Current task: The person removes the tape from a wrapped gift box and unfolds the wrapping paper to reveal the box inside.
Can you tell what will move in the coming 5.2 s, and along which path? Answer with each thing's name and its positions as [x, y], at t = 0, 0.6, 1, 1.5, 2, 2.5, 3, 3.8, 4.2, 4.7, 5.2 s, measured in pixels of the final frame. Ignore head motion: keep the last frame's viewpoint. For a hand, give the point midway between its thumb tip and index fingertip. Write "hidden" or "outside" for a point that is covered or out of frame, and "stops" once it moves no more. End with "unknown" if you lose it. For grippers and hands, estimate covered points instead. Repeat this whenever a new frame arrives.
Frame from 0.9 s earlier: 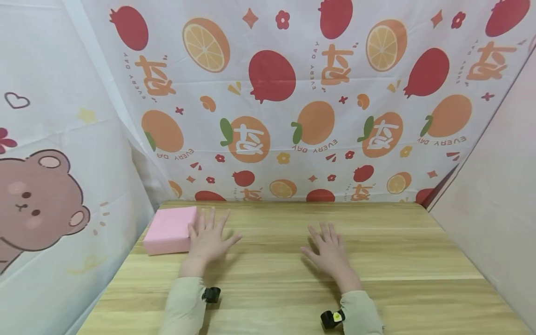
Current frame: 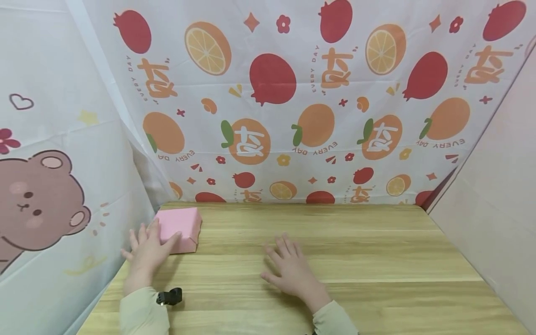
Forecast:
pink gift wrapping paper: [179, 228] [174, 230] [173, 231] [179, 230] [191, 230] [203, 229] [219, 228] [244, 229] [255, 232] [271, 238] [281, 243]
left hand: [152, 226] [142, 232] [140, 232] [145, 234] [159, 235] [172, 234] [189, 234] [212, 236] [224, 238] [239, 244] [248, 249]
right hand: [248, 261] [217, 265] [196, 255] unknown

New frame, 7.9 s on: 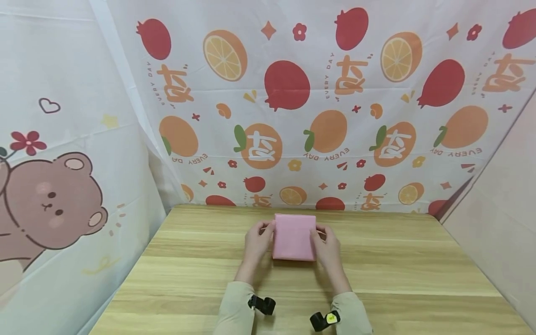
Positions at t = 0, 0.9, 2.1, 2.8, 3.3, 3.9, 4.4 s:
pink gift wrapping paper: [295, 237] [297, 229] [301, 244] [305, 249] stops
left hand: [261, 223] [262, 227] [266, 233] [271, 238] stops
right hand: [299, 228] [305, 232] [310, 246] [311, 241] [305, 239] [304, 239] [310, 238]

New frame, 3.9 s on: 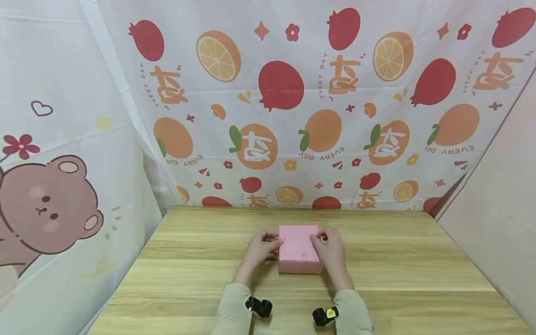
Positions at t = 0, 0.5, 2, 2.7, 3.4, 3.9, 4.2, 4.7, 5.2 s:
piece of clear tape: [303, 255] [303, 255] [305, 252] [310, 246] [312, 242] [312, 239] [313, 237] [315, 236] [321, 237]
piece of clear tape: hidden hidden hidden [285, 246] [294, 252] stops
right hand: [301, 238] [306, 238] [330, 238] [315, 238] [301, 237] [299, 237] [298, 238] [302, 237] [308, 239]

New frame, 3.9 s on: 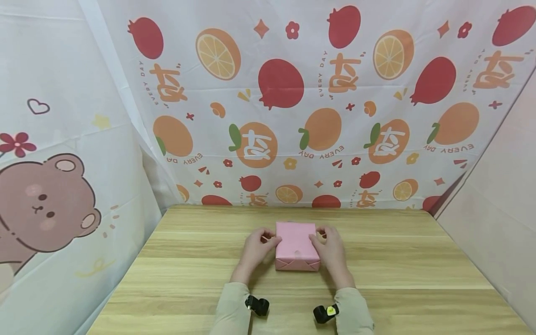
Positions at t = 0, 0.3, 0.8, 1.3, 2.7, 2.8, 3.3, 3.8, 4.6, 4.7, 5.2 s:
piece of clear tape: [297, 253] [297, 253] [297, 253] [297, 253] [303, 248] [305, 246] [306, 238] [308, 237] [311, 237] [311, 237] [318, 237]

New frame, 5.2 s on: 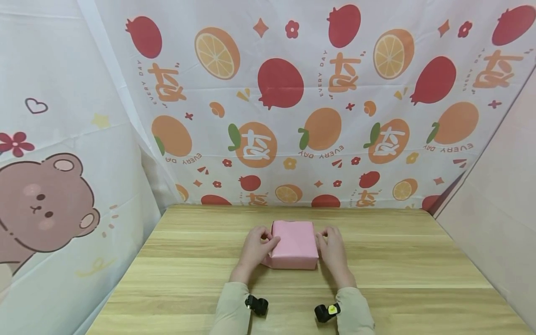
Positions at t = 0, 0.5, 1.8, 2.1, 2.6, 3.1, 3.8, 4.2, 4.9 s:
pink gift wrapping paper: [294, 245] [294, 245] [294, 245] [294, 244] [294, 245] [293, 245] [293, 245] [294, 248] [294, 257]
left hand: [261, 241] [262, 241] [260, 230] [258, 226] [261, 228] [264, 230] [267, 229] [268, 225] [270, 252]
right hand: [305, 237] [319, 239] [317, 237] [303, 228] [298, 229] [296, 228] [293, 225] [295, 223] [295, 250]

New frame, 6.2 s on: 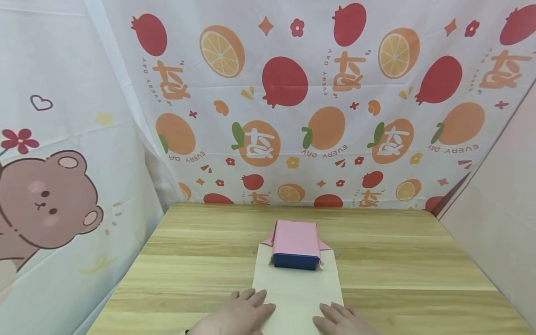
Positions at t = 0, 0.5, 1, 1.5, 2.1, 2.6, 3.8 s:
left hand: [258, 326] outside [261, 317] [262, 294] [259, 279] [259, 256] [257, 225]
right hand: outside outside [310, 322] [309, 284] [310, 268] [307, 248] [303, 220]

